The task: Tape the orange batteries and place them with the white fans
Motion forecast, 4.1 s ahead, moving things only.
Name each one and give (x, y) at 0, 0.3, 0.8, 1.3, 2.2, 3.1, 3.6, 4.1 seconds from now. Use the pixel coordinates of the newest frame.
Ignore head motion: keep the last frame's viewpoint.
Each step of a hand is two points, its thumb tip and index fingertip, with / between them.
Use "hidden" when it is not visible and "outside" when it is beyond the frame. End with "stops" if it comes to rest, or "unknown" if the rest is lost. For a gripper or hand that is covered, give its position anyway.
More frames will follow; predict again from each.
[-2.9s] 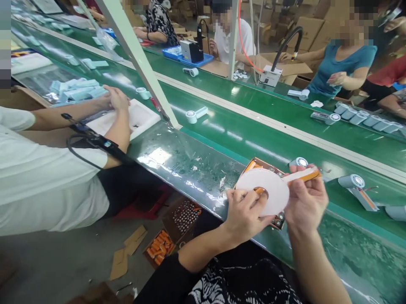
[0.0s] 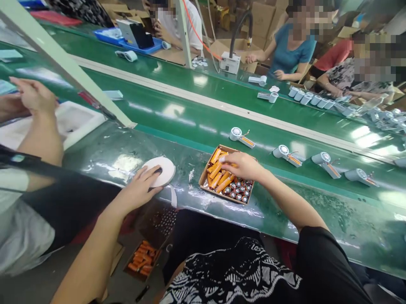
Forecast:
white tape roll: (159, 171) (175, 168) (179, 170) (191, 169) (210, 172) (161, 163) stops
orange battery: hidden hidden hidden (220, 161) (243, 150) hidden hidden (280, 160)
white handheld fan: (112, 95) (112, 95) (112, 95) (112, 95) (112, 95) (178, 93) (208, 92) (236, 140)
left hand: (160, 185)/(163, 176) (174, 186)/(177, 175) (186, 187)/(182, 173) (188, 184)/(198, 173) (229, 195)/(226, 183) unknown
right hand: (223, 165)/(221, 163) (194, 217)/(189, 198) (218, 168)/(213, 170) (221, 166)/(218, 157) (244, 151)/(255, 141) unknown

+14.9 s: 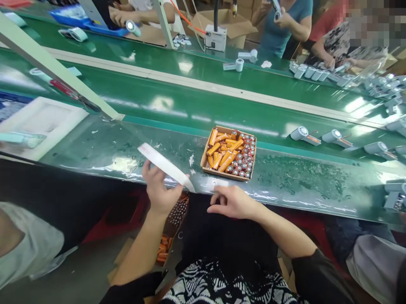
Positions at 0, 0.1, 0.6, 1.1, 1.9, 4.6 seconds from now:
white tape roll: (179, 172) (181, 174) (178, 164) (186, 169) (208, 173) (165, 171)
orange battery: hidden hidden hidden hidden (233, 167) (297, 153)
right hand: (206, 216)/(204, 205) (200, 210)/(196, 191) (212, 162)/(212, 163) (216, 153)/(215, 147) (233, 180)/(231, 164) (294, 153)/(299, 147)

